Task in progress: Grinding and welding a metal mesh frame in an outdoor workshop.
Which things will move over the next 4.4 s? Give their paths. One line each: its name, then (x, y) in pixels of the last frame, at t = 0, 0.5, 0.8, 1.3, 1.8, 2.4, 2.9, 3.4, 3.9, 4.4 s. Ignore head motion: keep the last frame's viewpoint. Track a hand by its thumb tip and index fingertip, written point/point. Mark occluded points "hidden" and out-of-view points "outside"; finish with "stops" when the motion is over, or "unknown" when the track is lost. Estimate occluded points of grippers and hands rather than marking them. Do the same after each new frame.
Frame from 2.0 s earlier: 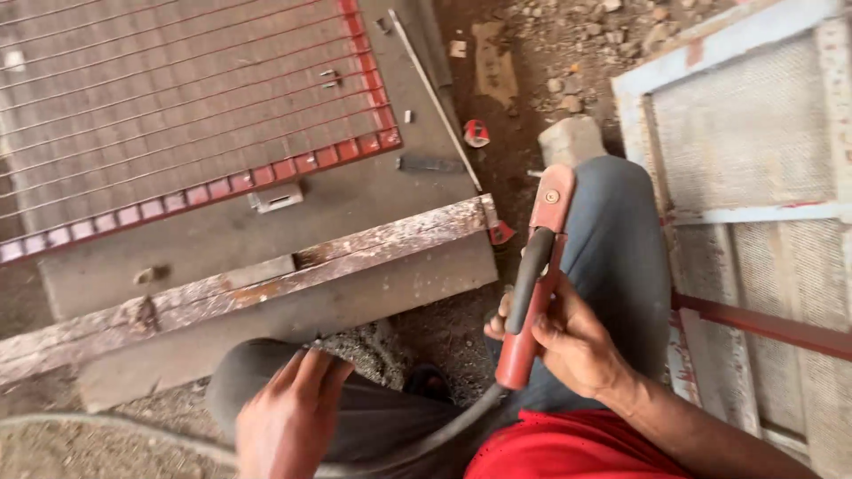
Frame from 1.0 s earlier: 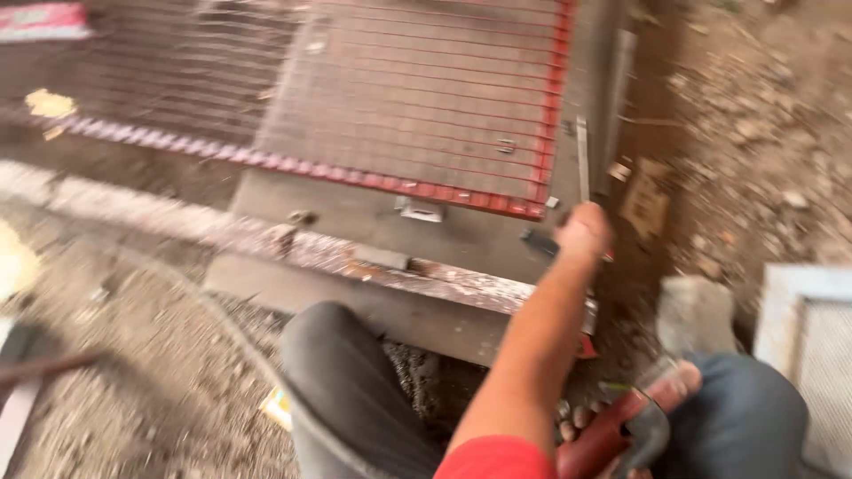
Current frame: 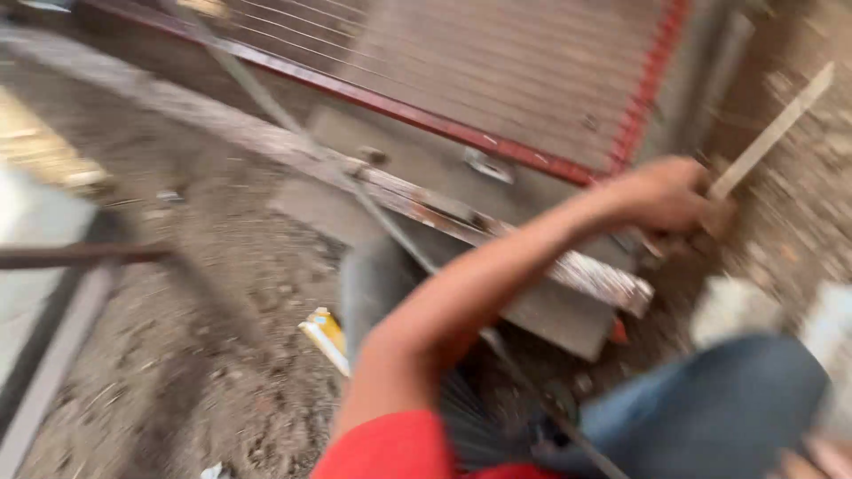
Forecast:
red welding electrode holder: hidden (655, 382) (657, 323) (675, 367) (653, 374) (646, 368) (636, 361) (779, 470) outside outside
long welding rod: (745, 162) (551, 244) (422, 233) (538, 225) (504, 270) (498, 269) (488, 279) (722, 249) (753, 290) (731, 340)
short spent electrode stub: hidden (632, 312) (639, 293) (648, 266) (657, 240) stops
left hand: (724, 222)/(702, 230) (535, 268)/(532, 254) (507, 266)/(493, 256) (462, 251)/(471, 219) (454, 286)/(440, 269) (460, 283)/(443, 270) (457, 293)/(444, 275) (464, 234)/(470, 186) (479, 217)/(494, 219) (482, 217)/(495, 214)

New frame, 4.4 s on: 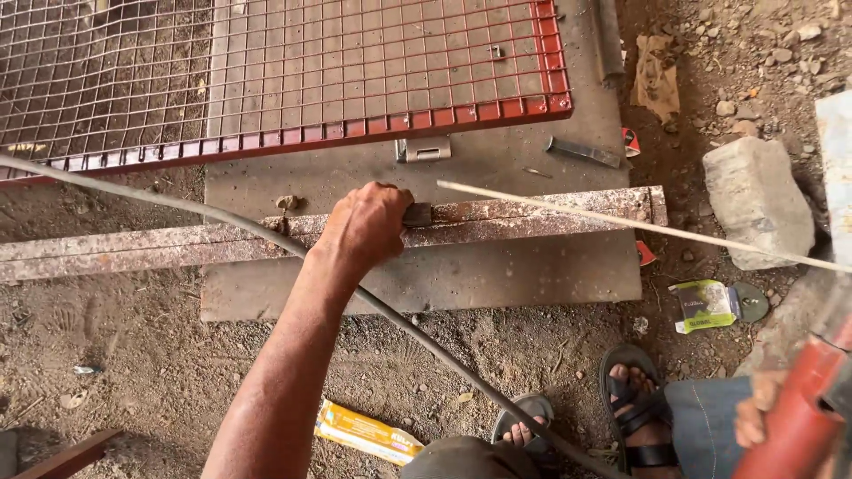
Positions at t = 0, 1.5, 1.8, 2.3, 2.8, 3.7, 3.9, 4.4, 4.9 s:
red welding electrode holder: (812, 392) (796, 422) (812, 446) (811, 427) (787, 415) (815, 416) outside (759, 260) (701, 292)
long welding rod: (646, 226) (620, 287) (634, 291) (638, 291) (613, 281) (614, 274) (752, 126) (737, 70) (648, 73)
left hand: (387, 225)/(398, 216) (392, 213)/(408, 210) (395, 211)/(406, 210) (395, 209)/(406, 209) (392, 204)/(404, 208) (389, 218)/(399, 212) (392, 212)/(404, 211) (396, 214)/(408, 209) (393, 235)/(405, 235)
right hand: (821, 382)/(781, 397) (839, 434)/(773, 417) (813, 429)/(767, 420) (781, 408)/(775, 431) outside/(848, 431) outside/(836, 408) outside/(848, 377) (786, 262)/(747, 219) (725, 263)/(695, 229)

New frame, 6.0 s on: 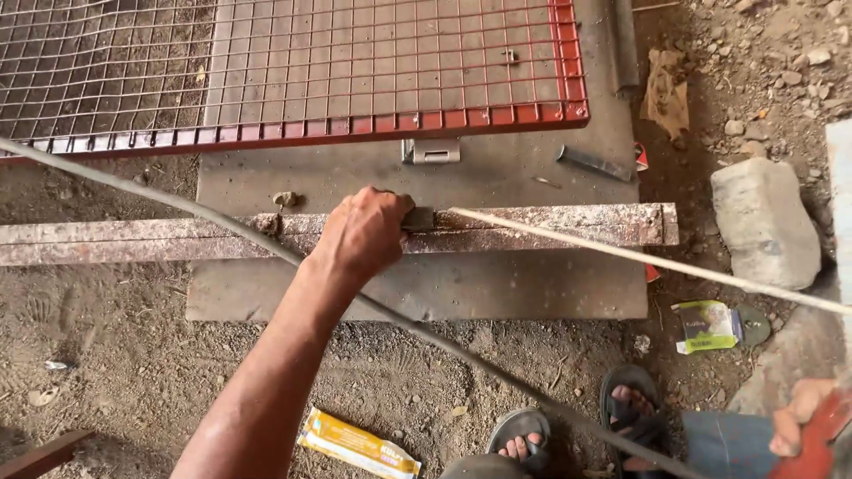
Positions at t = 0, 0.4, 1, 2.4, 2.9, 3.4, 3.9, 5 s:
red welding electrode holder: (819, 436) hidden hidden (793, 452) (784, 437) (787, 459) (788, 441) (779, 437)
long welding rod: (652, 261) hidden hidden (634, 297) (625, 299) (635, 302) (623, 307) (619, 303)
left hand: (390, 222)/(402, 218) (389, 221)/(400, 220) (390, 224)/(401, 218) (393, 225)/(404, 217) (398, 229)/(398, 187) (382, 229)/(394, 151) (388, 240)/(397, 153) (381, 233)/(394, 147)

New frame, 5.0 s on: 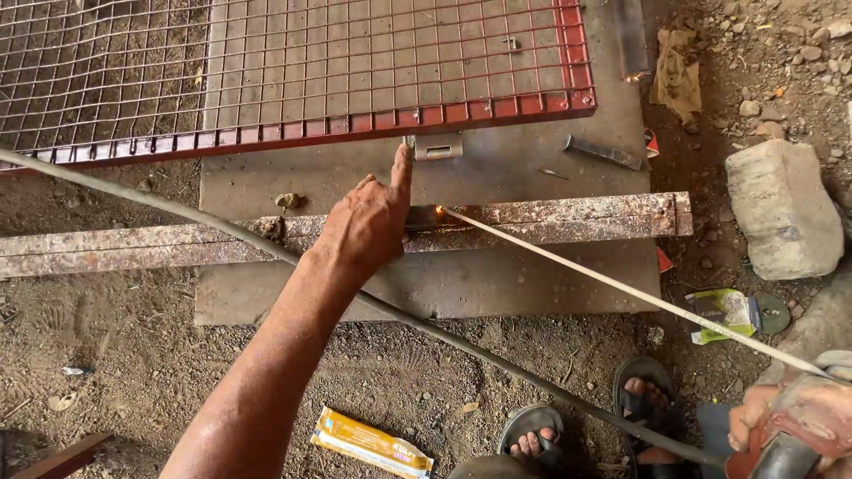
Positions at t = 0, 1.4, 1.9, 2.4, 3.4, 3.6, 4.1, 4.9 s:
red welding electrode holder: (803, 426) hidden hidden (783, 351) (744, 382) (758, 343) (742, 373) (720, 376)
long welding rod: (632, 291) hidden hidden (589, 287) (561, 302) (597, 253) (568, 295) (562, 294)
left hand: (385, 228)/(395, 140) (395, 222)/(380, 216) (403, 183)/(398, 183) (397, 201)/(401, 180) (406, 204)/(413, 170) (411, 193)/(421, 160) (405, 197)/(411, 165) (395, 197)/(410, 157)

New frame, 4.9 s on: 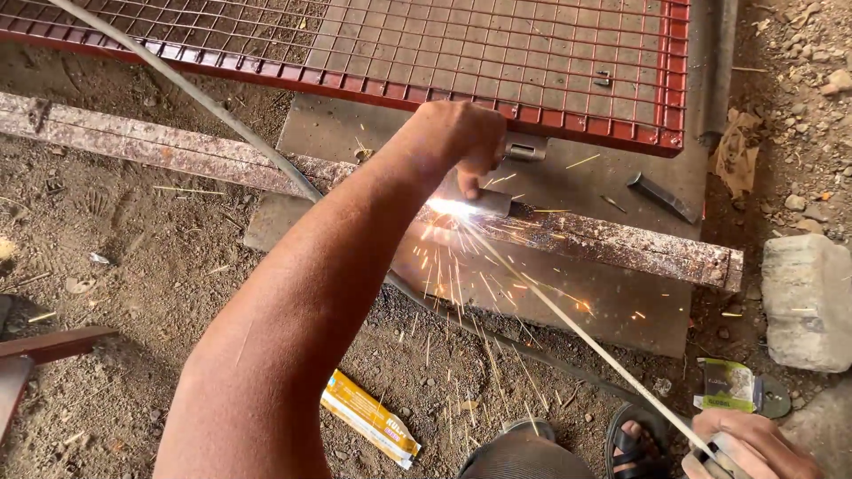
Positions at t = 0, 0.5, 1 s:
right hand: (698, 454)/(711, 416) (720, 472)/(725, 433) (723, 463)/(719, 420)

